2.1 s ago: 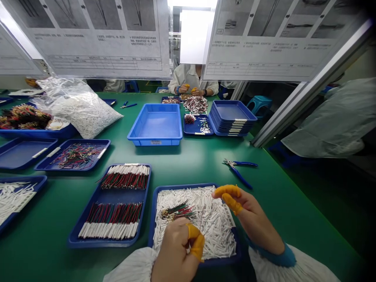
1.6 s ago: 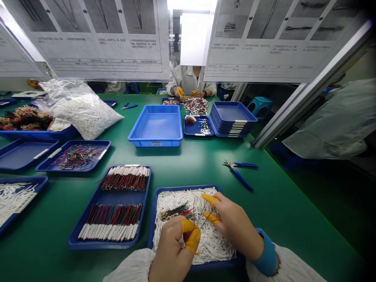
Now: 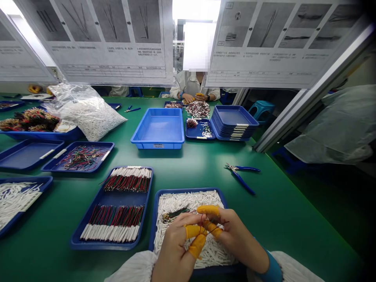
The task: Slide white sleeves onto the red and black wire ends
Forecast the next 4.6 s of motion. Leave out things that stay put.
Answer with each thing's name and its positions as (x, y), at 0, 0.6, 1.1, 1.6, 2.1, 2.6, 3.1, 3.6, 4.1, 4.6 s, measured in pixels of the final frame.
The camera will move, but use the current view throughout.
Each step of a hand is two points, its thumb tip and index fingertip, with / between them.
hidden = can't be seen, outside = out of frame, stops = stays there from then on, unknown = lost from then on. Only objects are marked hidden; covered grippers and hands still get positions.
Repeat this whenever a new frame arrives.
red and black wire assembly: (203, 230) (201, 227) (202, 228) (200, 225) (197, 224) (196, 222) (206, 238) stops
white sleeve: (209, 213) (217, 205) (218, 207) (220, 214) (202, 221) (198, 218) hidden hidden hidden hidden
white sleeve: hidden (225, 199) (225, 201) (223, 206) (219, 210) (215, 214) (218, 213) (215, 217) (214, 217) (211, 222)
left hand: (202, 235)/(209, 219) (198, 235)/(205, 234) (198, 238)/(207, 239) (198, 233)/(205, 234) (197, 231)/(202, 231) (199, 230)/(203, 231) (204, 248)/(210, 259) (203, 249)/(209, 260) (203, 249)/(210, 262) (203, 248)/(211, 259)
right hand: (203, 225)/(193, 215) (222, 201)/(221, 194) (223, 203)/(222, 196) (224, 202)/(218, 197) (223, 203)/(215, 200) (217, 207)/(209, 201) (222, 202)/(218, 200) (217, 208)/(214, 205) (217, 210)/(213, 206) (213, 215)/(207, 213)

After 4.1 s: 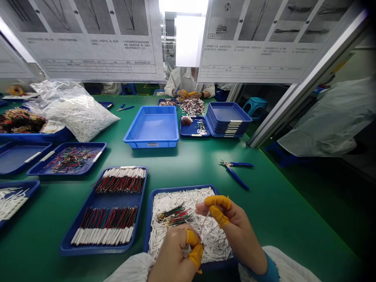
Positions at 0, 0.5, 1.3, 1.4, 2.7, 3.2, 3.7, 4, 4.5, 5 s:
red and black wire assembly: (200, 237) (201, 237) (201, 233) (200, 231) (199, 225) (197, 223) (196, 227) (195, 227) (198, 229) (203, 234)
white sleeve: (207, 215) (204, 220) (203, 227) (203, 226) (200, 228) (198, 226) (198, 228) (198, 230) (198, 233) hidden
left hand: (197, 247)/(204, 260) (197, 246)/(206, 256) (197, 241)/(204, 241) (197, 239)/(203, 238) (199, 234)/(201, 241) (196, 232)/(198, 237) (201, 238)/(200, 251) (198, 239)/(201, 248) (194, 241)/(201, 236) (196, 242)/(201, 240)
right hand: (210, 207)/(207, 203) (206, 213)/(201, 211) (201, 228)/(197, 223) (200, 231)/(195, 222) (201, 222)/(202, 223) (200, 222)/(200, 228) (195, 232)/(197, 231) (191, 235)/(197, 234) (200, 222)/(205, 232) (204, 220)/(208, 234)

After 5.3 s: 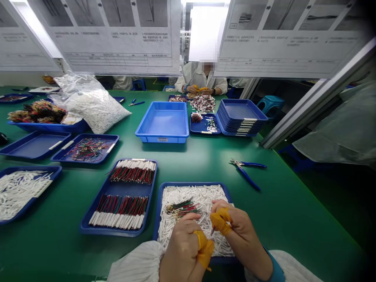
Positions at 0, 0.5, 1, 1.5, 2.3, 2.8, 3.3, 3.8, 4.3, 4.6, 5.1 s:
red and black wire assembly: (212, 231) (171, 225) (129, 221) hidden hidden hidden hidden hidden hidden hidden hidden
left hand: (207, 238)/(210, 255) (169, 234)/(177, 228) (126, 228)/(132, 221) (142, 225)/(150, 214) (172, 204)/(179, 205) (174, 202)/(180, 190) (168, 214)/(181, 203) (172, 201)/(177, 187) (170, 198)/(168, 183) (178, 204)/(179, 189) (177, 206)/(184, 192)
right hand: (214, 215)/(219, 232) (212, 221)/(205, 221) (209, 223)/(200, 220) (205, 223)/(200, 226) (201, 211)/(191, 212) (200, 211)/(193, 213) (201, 212)/(192, 212) (200, 213)/(192, 212) (201, 212)/(194, 212) (201, 209)/(198, 202) (209, 198)/(206, 195)

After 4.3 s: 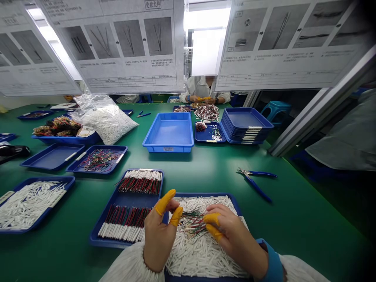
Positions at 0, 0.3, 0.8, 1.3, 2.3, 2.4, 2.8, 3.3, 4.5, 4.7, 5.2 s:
red and black wire assembly: hidden hidden (205, 210) (200, 222) (214, 220) (211, 223) (211, 225) (213, 230) (220, 243) (217, 237) (216, 241)
left hand: (178, 209)/(175, 194) (186, 217)/(186, 201) (185, 219)/(192, 204) (180, 212)/(184, 200) (204, 234)/(207, 226) (211, 239)/(211, 233) (207, 236)/(209, 242) (211, 242)/(214, 253) (214, 251)/(212, 275) (209, 243)/(209, 262) (210, 246)/(208, 269)
right hand: (210, 226)/(203, 226) (210, 223)/(206, 215) (217, 211)/(214, 208) (209, 232)/(204, 237) (217, 221)/(211, 204) (216, 224)/(211, 201) (213, 224)/(213, 220) (223, 214)/(223, 218) (220, 214)/(221, 216) (221, 210)/(219, 207) (220, 217)/(220, 219)

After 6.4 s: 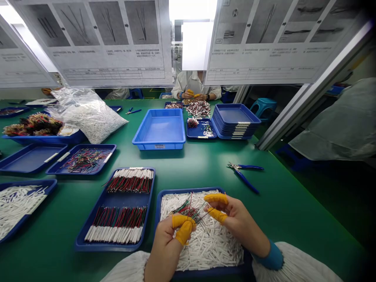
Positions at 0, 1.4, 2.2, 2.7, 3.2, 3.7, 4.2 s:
white sleeve: (207, 205) hidden (214, 202) (215, 204) (215, 204) (202, 210) (195, 213)
white sleeve: hidden hidden (220, 198) (222, 197) (222, 199) (215, 207) (218, 204)
left hand: (192, 225)/(196, 232) (196, 226)/(202, 220) (195, 227)/(199, 225) (193, 225)/(197, 229) (193, 225)/(196, 228) (196, 225)/(197, 230) (199, 230)/(203, 233)
right hand: (206, 209)/(205, 201) (202, 218)/(196, 214) (216, 199)/(216, 192) (218, 201)/(220, 193) (217, 204)/(218, 195) (215, 203)/(212, 196) (221, 198)/(218, 193)

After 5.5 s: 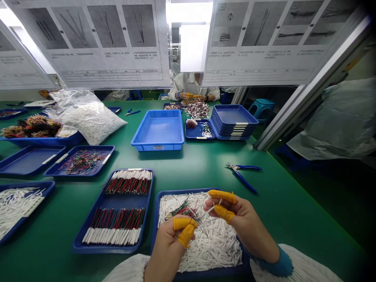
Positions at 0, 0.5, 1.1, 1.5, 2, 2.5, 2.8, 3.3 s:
red and black wire assembly: (196, 219) (202, 228) (201, 228) (196, 222) (196, 224) (202, 224) (201, 223) (198, 223)
white sleeve: (192, 212) (193, 213) (194, 213) (193, 213) (193, 213) (199, 228) (198, 226) (194, 228)
white sleeve: (211, 208) (215, 208) (213, 213) (194, 220) (194, 220) (201, 230) (201, 230) (196, 230)
left hand: (195, 228)/(198, 233) (201, 236)/(204, 244) (201, 236)/(205, 243) (197, 231)/(200, 235) (198, 232)/(199, 244) (201, 236)/(204, 242) (202, 238)/(205, 246) (201, 237)/(198, 249)
right hand: (214, 207)/(211, 196) (224, 202)/(219, 193) (217, 207)/(214, 199) (208, 217)/(201, 209) (202, 225)/(196, 223) (200, 225)/(202, 228) (199, 228)/(201, 227) (200, 228)/(200, 227)

